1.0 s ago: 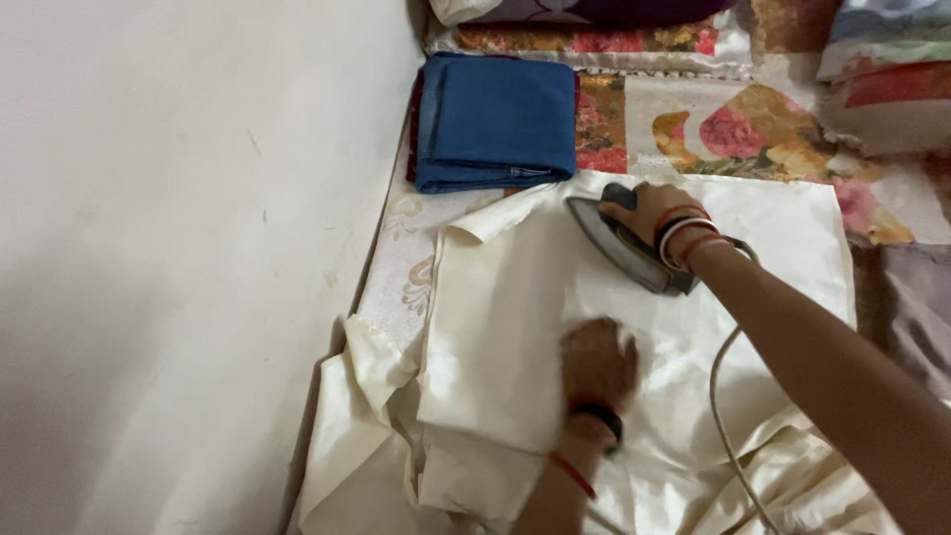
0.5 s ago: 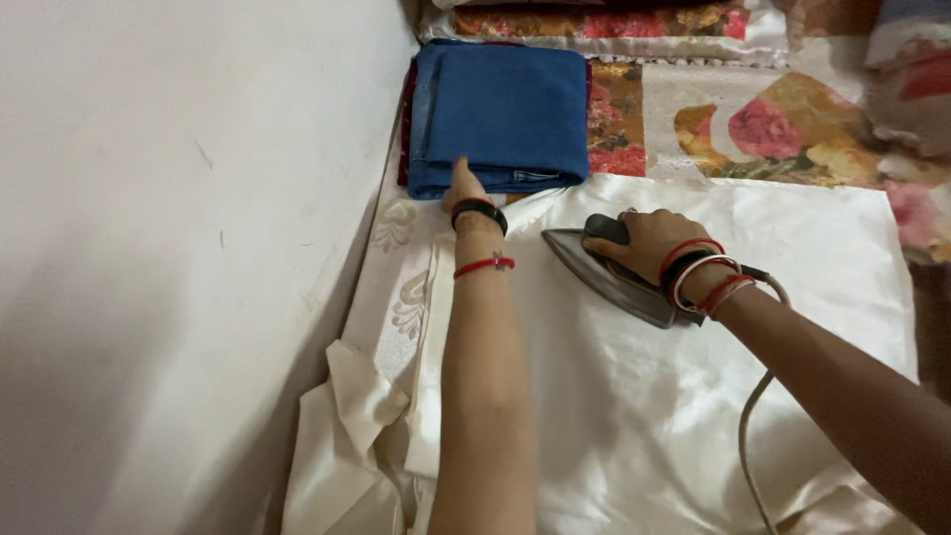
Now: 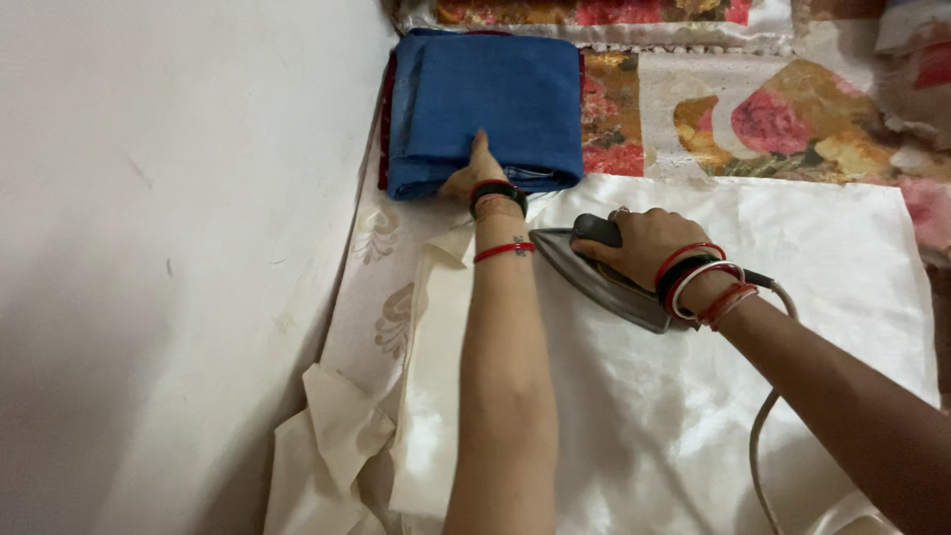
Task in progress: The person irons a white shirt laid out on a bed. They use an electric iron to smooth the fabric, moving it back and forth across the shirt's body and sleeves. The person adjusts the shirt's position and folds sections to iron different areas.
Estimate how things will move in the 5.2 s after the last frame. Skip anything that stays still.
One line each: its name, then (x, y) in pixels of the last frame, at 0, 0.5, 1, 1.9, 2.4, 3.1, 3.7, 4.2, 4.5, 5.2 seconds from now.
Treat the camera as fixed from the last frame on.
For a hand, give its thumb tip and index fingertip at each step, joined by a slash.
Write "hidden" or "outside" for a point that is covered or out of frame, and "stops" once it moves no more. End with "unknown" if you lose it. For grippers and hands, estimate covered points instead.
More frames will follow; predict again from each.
electric iron: (612, 273) (599, 242) (600, 241) (483, 332) (476, 299) (634, 310) (757, 337) (757, 360) (640, 322) (508, 299)
white satin shirt: (654, 379) (647, 384) (630, 405) (630, 405) (630, 405) (630, 405) (630, 405) (623, 431) (632, 420) (632, 420)
left hand: (482, 131)/(451, 185) (522, 211)/(510, 207) (511, 220)/(484, 184) (445, 336)/(407, 304) (433, 339)/(394, 308) (470, 336)/(442, 301) (489, 327)/(440, 301) (455, 405)/(417, 378) (502, 349)/(488, 324) (442, 257)/(419, 229)
right hand: (574, 246)/(623, 239) (565, 205)/(619, 210) (561, 205)/(613, 208) (444, 313)/(486, 290) (435, 274)/(483, 268) (608, 268)/(654, 278) (744, 281)/(793, 302) (729, 307)/(775, 324) (605, 283)/(659, 281) (467, 268)/(516, 260)

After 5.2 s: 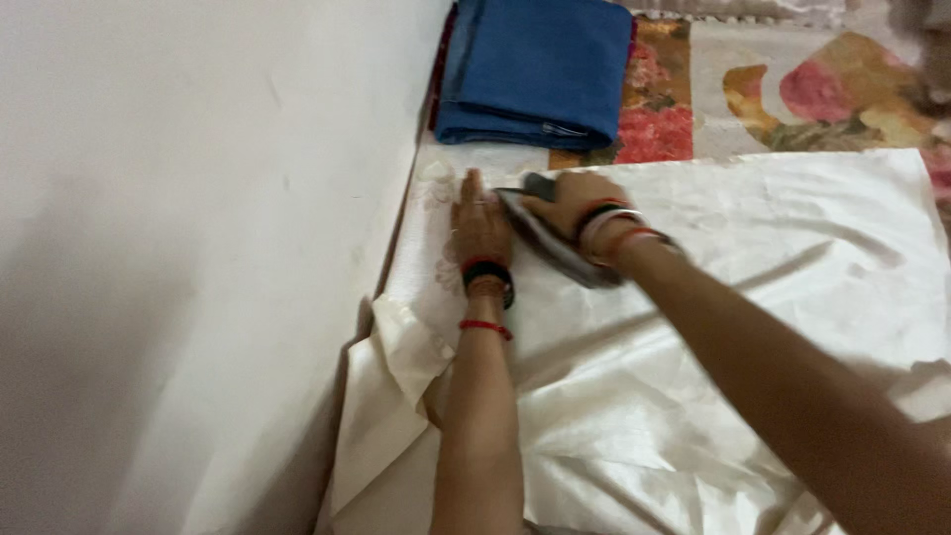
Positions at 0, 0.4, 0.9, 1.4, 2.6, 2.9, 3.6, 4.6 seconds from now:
electric iron: (554, 233) (578, 220) (616, 229) (816, 209) outside outside outside outside
white satin shirt: (661, 357) (661, 357) (661, 357) (661, 357) (661, 357) (661, 357) (661, 357) (645, 366)
left hand: (494, 194)/(474, 168) (504, 211)/(488, 185) (572, 221)/(552, 187) (582, 221)/(555, 187) (705, 224)/(680, 180) (705, 222)/(681, 178) (703, 224)/(683, 178) outside/(853, 505)
right hand: (520, 200)/(563, 200) (555, 179)/(593, 179) (596, 190)/(635, 198) (791, 155)/(830, 167) outside outside outside (909, 482)/(907, 482)

